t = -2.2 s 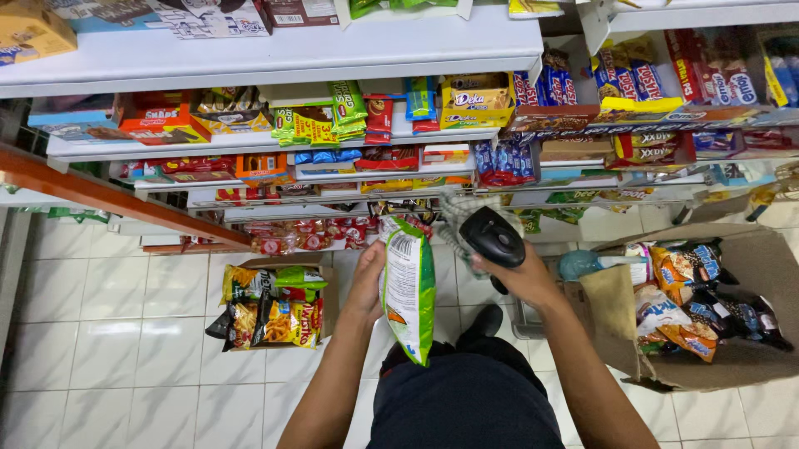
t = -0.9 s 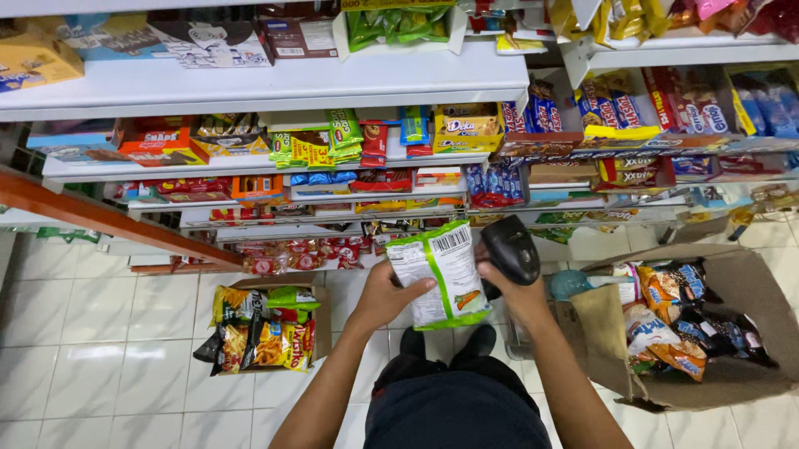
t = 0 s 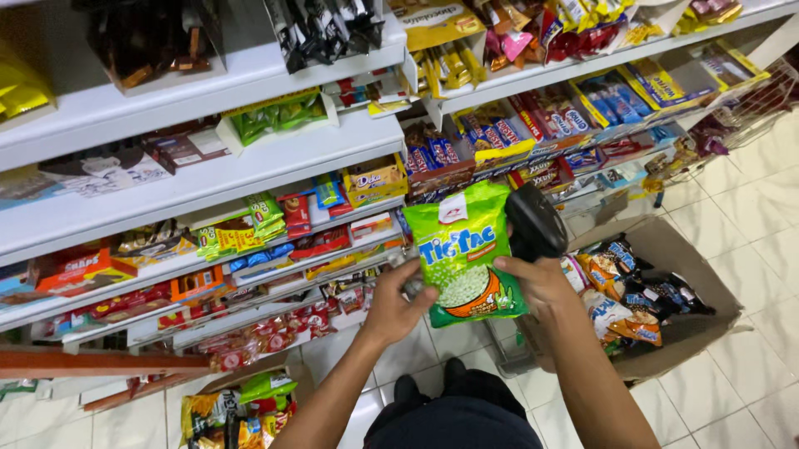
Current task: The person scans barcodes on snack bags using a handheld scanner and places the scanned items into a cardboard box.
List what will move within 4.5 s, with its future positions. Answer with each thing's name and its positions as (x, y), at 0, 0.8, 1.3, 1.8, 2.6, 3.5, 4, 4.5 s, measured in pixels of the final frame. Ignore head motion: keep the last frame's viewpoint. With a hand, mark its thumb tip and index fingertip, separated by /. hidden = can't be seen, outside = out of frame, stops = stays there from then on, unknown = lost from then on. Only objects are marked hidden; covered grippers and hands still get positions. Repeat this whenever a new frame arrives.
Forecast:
black handheld barcode scanner: (534, 224) outside outside outside outside outside (635, 284) (640, 305)
green and white checked cloth: (409, 287) (418, 100) outside outside outside (514, 46) (539, 303) (600, 303)
green Tic Tac snack bag: (464, 254) outside hidden outside outside outside hidden hidden
left hand: (439, 288)/(439, 265) outside outside outside outside outside (577, 266)/(577, 263) (631, 278)/(636, 258)
right hand: (497, 264)/(509, 227) outside outside outside outside outside (611, 296)/(617, 286) (622, 308)/(626, 305)

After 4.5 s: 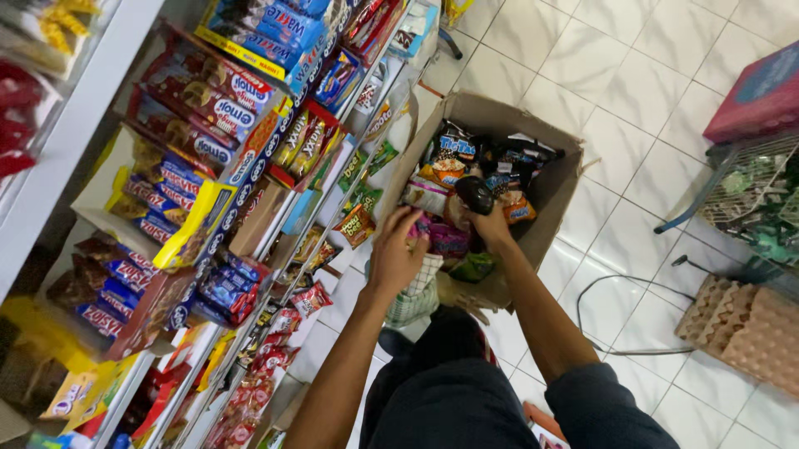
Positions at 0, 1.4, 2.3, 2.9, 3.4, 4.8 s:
black handheld barcode scanner: (474, 195) (376, 201) (269, 354) (238, 368) (221, 398) (215, 390)
green and white checked cloth: (415, 293) (369, 340) outside outside outside outside
black and orange Tic Tac snack bag: (451, 155) (361, 240) (282, 336) (268, 312) (256, 341) (239, 313)
left hand: (426, 237)/(418, 210) (330, 289)/(331, 278) outside/(252, 437) outside outside outside
right hand: (461, 211)/(464, 202) (366, 238)/(366, 212) (265, 390)/(270, 377) (243, 406)/(228, 385) (238, 438)/(219, 409) (217, 427)/(201, 405)

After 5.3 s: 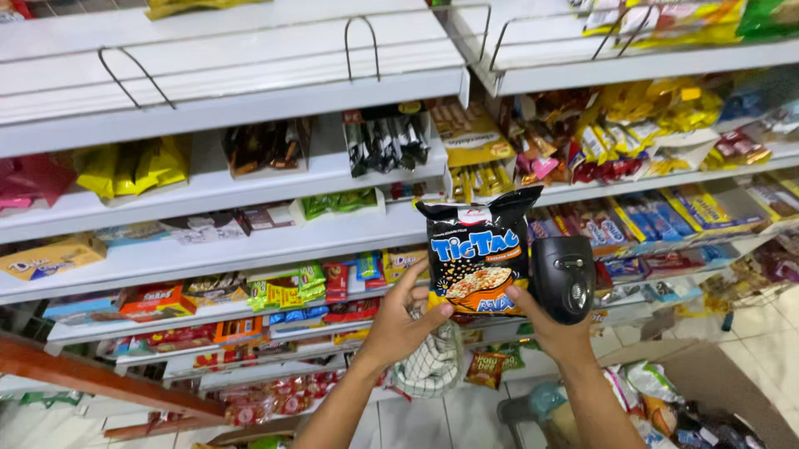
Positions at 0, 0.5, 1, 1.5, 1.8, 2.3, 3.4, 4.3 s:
black handheld barcode scanner: (563, 278) (554, 161) outside outside outside outside (725, 277) outside
green and white checked cloth: (428, 362) (437, 244) (395, 170) (396, 153) (396, 146) (391, 149) (603, 334) outside
black and orange Tic Tac snack bag: (478, 253) (485, 53) outside outside outside outside hidden hidden
left hand: (448, 307)/(435, 262) (452, 151)/(446, 109) (435, 64)/outside (420, 52)/(418, 2) (424, 43)/outside (420, 44)/outside (622, 302)/(644, 271) outside
right hand: (511, 291)/(527, 273) (532, 189)/(547, 126) outside outside outside (459, 21)/(460, 5) (699, 302)/(716, 259) outside

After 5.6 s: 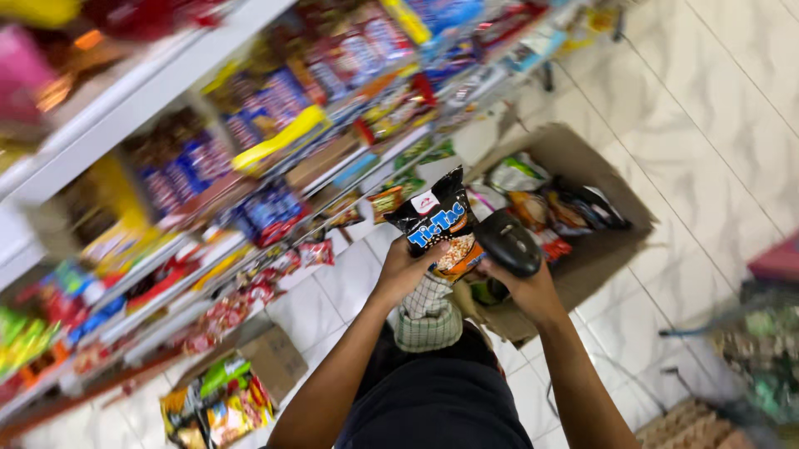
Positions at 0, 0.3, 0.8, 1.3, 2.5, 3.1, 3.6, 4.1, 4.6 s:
black handheld barcode scanner: (507, 243) (434, 242) (308, 312) (195, 422) (247, 347) (245, 378) outside (234, 365) (262, 337)
green and white checked cloth: (426, 316) (368, 361) (284, 448) outside outside outside outside outside outside
black and orange Tic Tac snack bag: (438, 228) (357, 266) (257, 352) (163, 391) (185, 382) (157, 390) (176, 413) (164, 406) (235, 359)
left hand: (444, 247)/(443, 236) (361, 283)/(366, 270) (267, 390)/(255, 353) (178, 413)/(188, 384) outside/(168, 409) (165, 418)/(170, 427) (169, 435)/(163, 446) (191, 446)/(181, 447) outside
right hand: (483, 264)/(487, 243) (418, 277)/(422, 256) (299, 344)/(301, 319) outside/(195, 424) (234, 375)/(240, 354) (244, 406)/(251, 383) outside/(202, 446) (225, 391)/(232, 360) (252, 373)/(254, 337)

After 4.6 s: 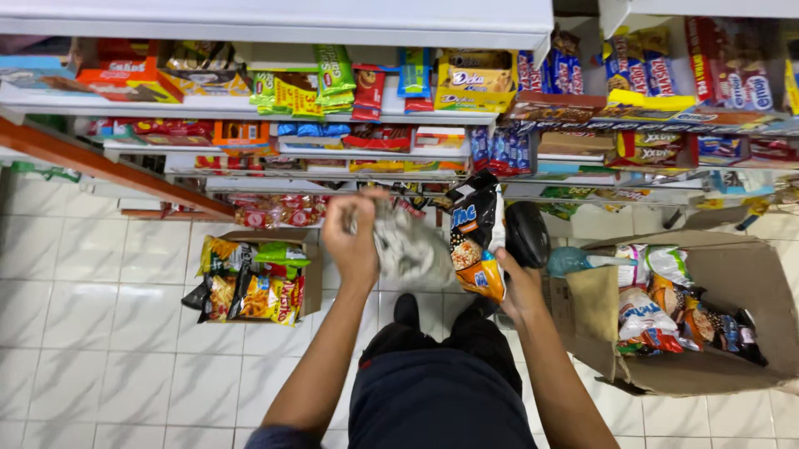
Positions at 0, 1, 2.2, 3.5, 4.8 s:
black handheld barcode scanner: (526, 234) (475, 228) (498, 225) (616, 223) hidden
green and white checked cloth: (408, 247) (401, 240) (370, 233) (519, 272) outside
black and orange Tic Tac snack bag: (478, 237) (435, 228) (435, 236) (581, 150) hidden
left hand: (374, 206)/(373, 209) (394, 237)/(393, 216) (395, 247)/(368, 212) (544, 209)/(543, 168) unknown
right hand: (499, 254)/(500, 232) (438, 238)/(460, 226) (462, 244)/(475, 225) (571, 244)/(588, 204) unknown

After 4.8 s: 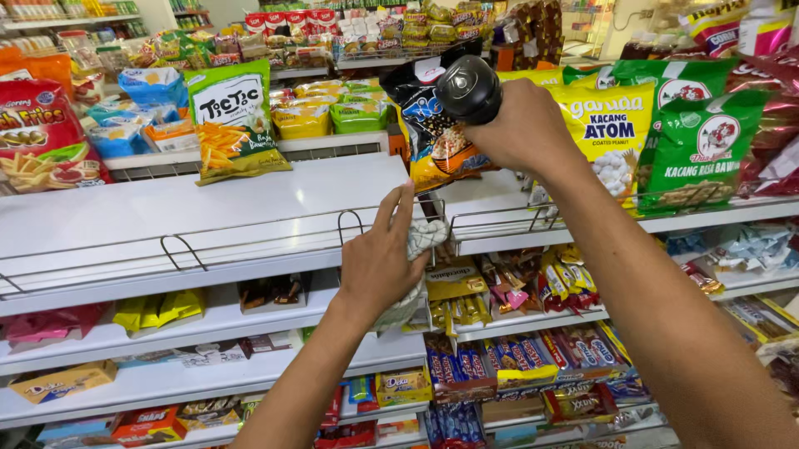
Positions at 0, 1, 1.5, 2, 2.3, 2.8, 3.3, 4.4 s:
black handheld barcode scanner: (468, 90) (424, 176) (422, 177) (429, 177) (429, 184) (432, 182) (443, 161) (427, 144)
green and white checked cloth: (415, 268) (413, 262) (416, 257) (413, 256) (410, 259) (413, 256) (413, 272) (419, 120)
black and orange Tic Tac snack bag: (439, 127) (439, 129) (440, 125) (445, 118) (447, 123) (447, 122) (425, 83) (425, 83)
left hand: (428, 258)/(406, 183) (427, 254)/(406, 180) (427, 254)/(408, 180) (423, 253)/(401, 179) (424, 255)/(402, 183) (423, 256)/(402, 183) (425, 259)/(408, 189) (382, 139)/(382, 136)
right hand: (467, 130)/(485, 121) (440, 199)/(441, 188) (447, 197)/(438, 187) (453, 199)/(447, 185) (448, 206)/(445, 194) (452, 205)/(451, 190) (477, 187)/(474, 166) (457, 135)/(439, 116)

